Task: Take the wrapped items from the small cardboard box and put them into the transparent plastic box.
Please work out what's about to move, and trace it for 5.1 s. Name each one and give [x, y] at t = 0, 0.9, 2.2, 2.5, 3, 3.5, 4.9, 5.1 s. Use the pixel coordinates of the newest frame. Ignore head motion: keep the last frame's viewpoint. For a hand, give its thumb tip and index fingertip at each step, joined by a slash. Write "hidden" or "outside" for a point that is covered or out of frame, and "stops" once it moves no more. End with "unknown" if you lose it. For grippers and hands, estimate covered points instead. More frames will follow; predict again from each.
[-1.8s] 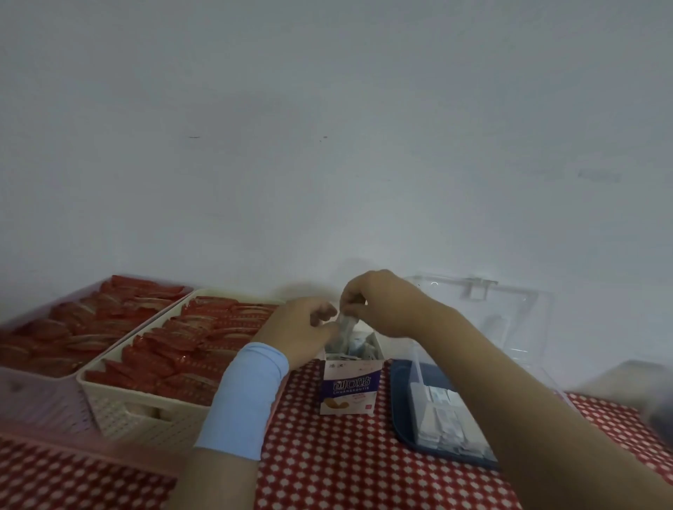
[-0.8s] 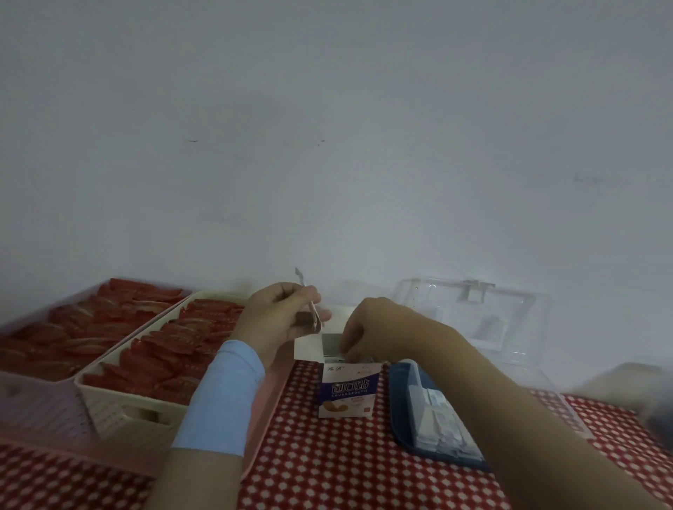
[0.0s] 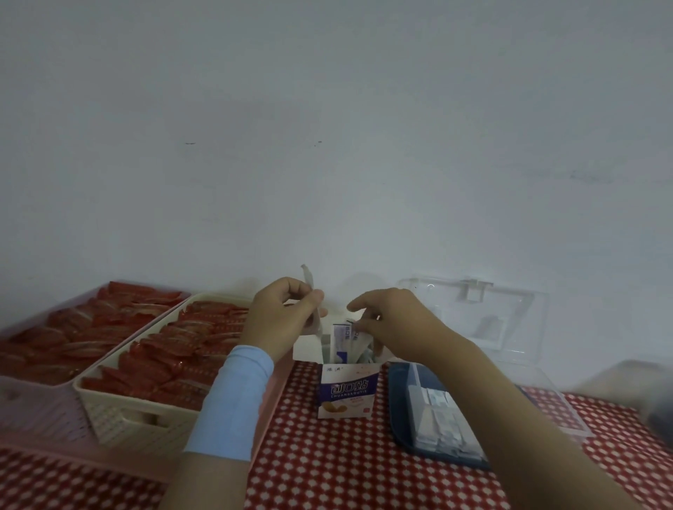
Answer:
stack of wrapped bandages: [313, 299] [370, 320] [498, 358] [490, 353] [467, 335] [437, 331] [503, 364] [509, 374]
left hand: [319, 293]/[313, 303] [360, 303]/[369, 310] [473, 338]/[488, 341] [468, 336]/[484, 334] [442, 313]/[457, 313] [419, 307]/[432, 310] [497, 348]/[493, 352] [511, 366]/[513, 354]
right hand: [356, 319]/[348, 312] [377, 287]/[369, 292] [471, 388]/[492, 374] [466, 387]/[481, 366] [467, 338]/[470, 338] [506, 317]/[507, 316] [461, 407]/[495, 376] [492, 339]/[476, 304]

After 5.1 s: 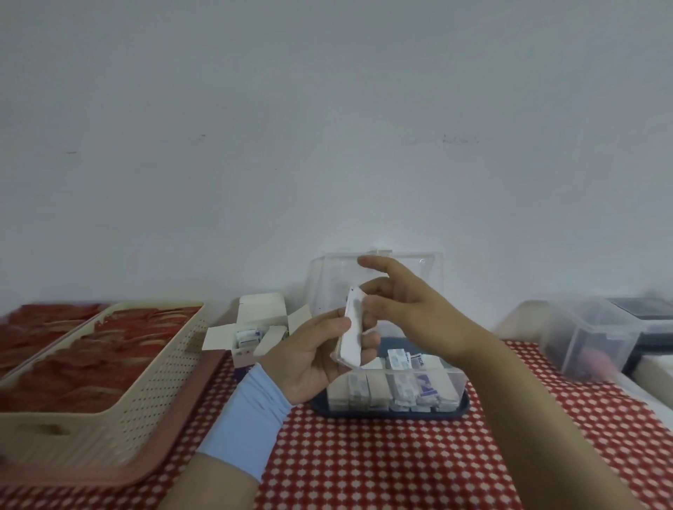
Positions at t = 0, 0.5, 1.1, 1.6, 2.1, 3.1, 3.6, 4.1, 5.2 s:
stack of wrapped bandages: [351, 328] [393, 319] [443, 363] [445, 378] [447, 376] [443, 375] hidden hidden hidden
stack of wrapped bandages: hidden hidden hidden hidden hidden hidden hidden [254, 323] [222, 299]
left hand: [364, 321]/[380, 311] [389, 332]/[387, 323] [427, 366]/[398, 382] [442, 381]/[437, 387] [437, 373]/[437, 376] [399, 383]/[401, 364] [262, 304]/[277, 305] [245, 316]/[264, 312] [209, 295]/[215, 292]
right hand: [362, 301]/[353, 271] [397, 291]/[395, 296] [434, 329]/[433, 330] [429, 342]/[439, 345] [439, 341]/[438, 349] [418, 344]/[410, 335] [310, 303]/[297, 308] [251, 318]/[252, 321] [238, 339]/[240, 339]

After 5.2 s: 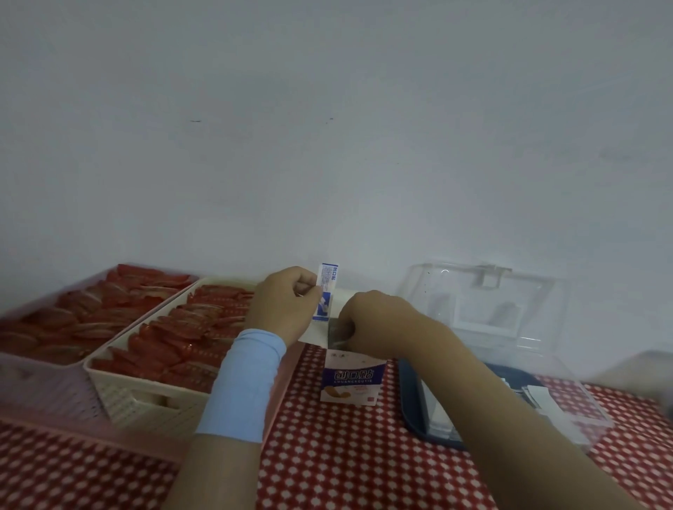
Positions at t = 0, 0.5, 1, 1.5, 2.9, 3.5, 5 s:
stack of wrapped bandages: [325, 292] [357, 311] [370, 307] [371, 304] [313, 277] [342, 292] [526, 356]
left hand: [313, 286]/[318, 284] [349, 297]/[354, 298] [360, 293]/[381, 298] [368, 288]/[382, 297] [319, 273]/[313, 276] [349, 289]/[343, 293] [531, 349]/[532, 351]
right hand: [337, 338]/[335, 337] [372, 285]/[367, 286] [372, 281]/[366, 269] [356, 359]/[378, 321] [328, 334]/[325, 329] [388, 287]/[384, 291] [511, 405]/[543, 367]

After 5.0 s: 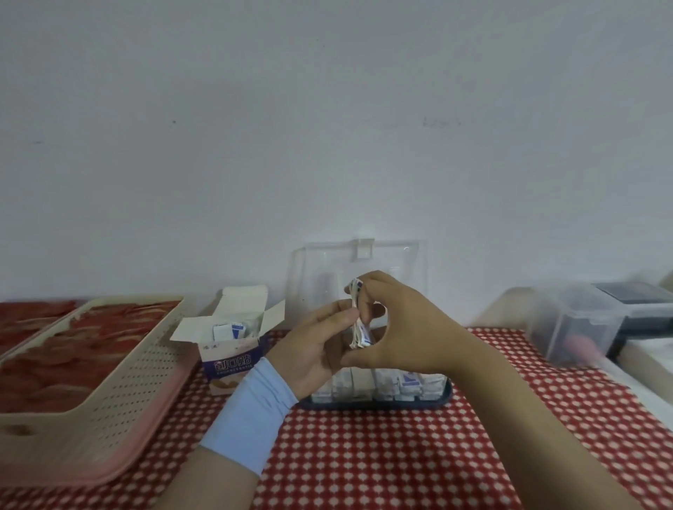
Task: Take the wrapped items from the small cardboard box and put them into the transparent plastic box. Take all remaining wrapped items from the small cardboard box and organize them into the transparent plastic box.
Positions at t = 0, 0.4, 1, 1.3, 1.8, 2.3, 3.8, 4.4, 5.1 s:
small purple and white cardboard box: [231, 363] [231, 363] [231, 363] [231, 363] [231, 363] [231, 363] [232, 365] [238, 339] [275, 387]
stack of wrapped bandages: [357, 315] [361, 325] [373, 324] [397, 300] [400, 353] [406, 359] hidden hidden hidden
left hand: [362, 308]/[372, 309] [358, 315]/[379, 310] [375, 320]/[386, 321] [376, 305]/[378, 315] [393, 391]/[379, 373] [398, 386]/[402, 351] [225, 351]/[229, 314] [236, 364]/[250, 301] [269, 409]/[308, 348]
right hand: [342, 361]/[366, 322] [375, 292]/[367, 271] [383, 297]/[378, 305] [406, 283]/[405, 288] [399, 329]/[400, 327] [399, 342]/[409, 339] [256, 329]/[254, 300] [266, 345]/[254, 334] [326, 433]/[313, 427]

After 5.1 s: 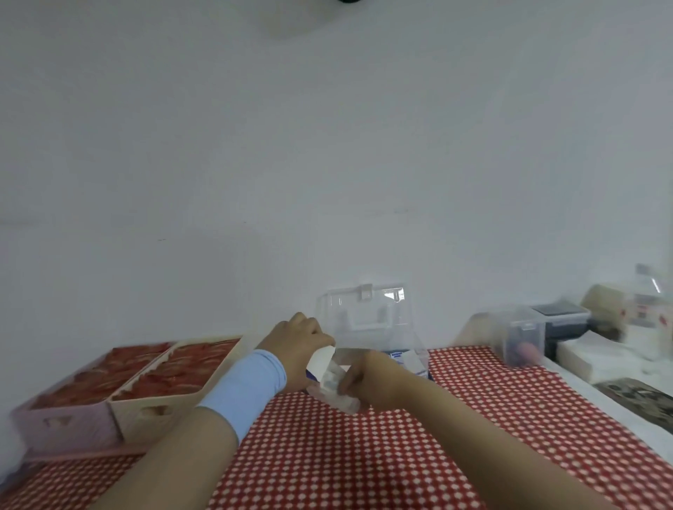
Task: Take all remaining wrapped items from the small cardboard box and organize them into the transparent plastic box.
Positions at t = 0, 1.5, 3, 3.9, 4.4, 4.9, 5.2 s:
small purple and white cardboard box: [319, 363] [267, 376] [256, 374] [257, 375] [257, 377] [260, 372] [271, 361]
pile of wrapped bandages: [336, 394] [333, 425] stops
left hand: [316, 374]/[335, 341] [272, 353]/[245, 323] [253, 361]/[260, 354] [258, 368]/[257, 365] [239, 369]/[266, 363] [264, 360]/[268, 359] [275, 354]/[276, 351]
right hand: [349, 388]/[341, 389] [297, 335]/[310, 325] [291, 352]/[281, 346] [280, 356]/[278, 351] [270, 366]/[263, 369] [286, 351]/[282, 342] [298, 353]/[290, 348]

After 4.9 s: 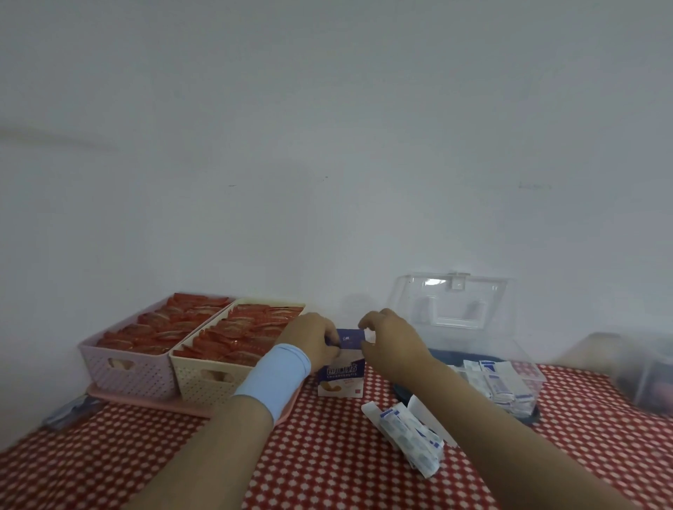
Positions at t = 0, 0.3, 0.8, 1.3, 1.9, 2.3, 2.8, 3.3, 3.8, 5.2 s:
small purple and white cardboard box: [343, 366] [354, 353] [371, 345] stops
pile of wrapped bandages: [408, 436] [408, 436] [408, 436] [408, 436] [405, 449] [409, 454] [418, 444] stops
small bunch of wrapped bandages: hidden hidden hidden hidden hidden [391, 421] [405, 410] [406, 398] [417, 378] [431, 305]
left hand: [336, 343]/[339, 342] [348, 338]/[349, 334] [386, 337]/[390, 335] [376, 405]/[373, 410] [400, 441]/[391, 409] [392, 431]/[386, 420] [394, 410]/[401, 397] [399, 388]/[395, 388] [409, 371]/[402, 371] [436, 295]/[439, 302]
right hand: [361, 338]/[357, 325] [374, 342]/[363, 333] [426, 394]/[432, 378] [434, 399]/[428, 400] [400, 460]/[404, 431] [392, 443]/[395, 421] [399, 406]/[410, 412] [406, 386]/[405, 392] [416, 374]/[411, 381] [440, 332]/[453, 312]

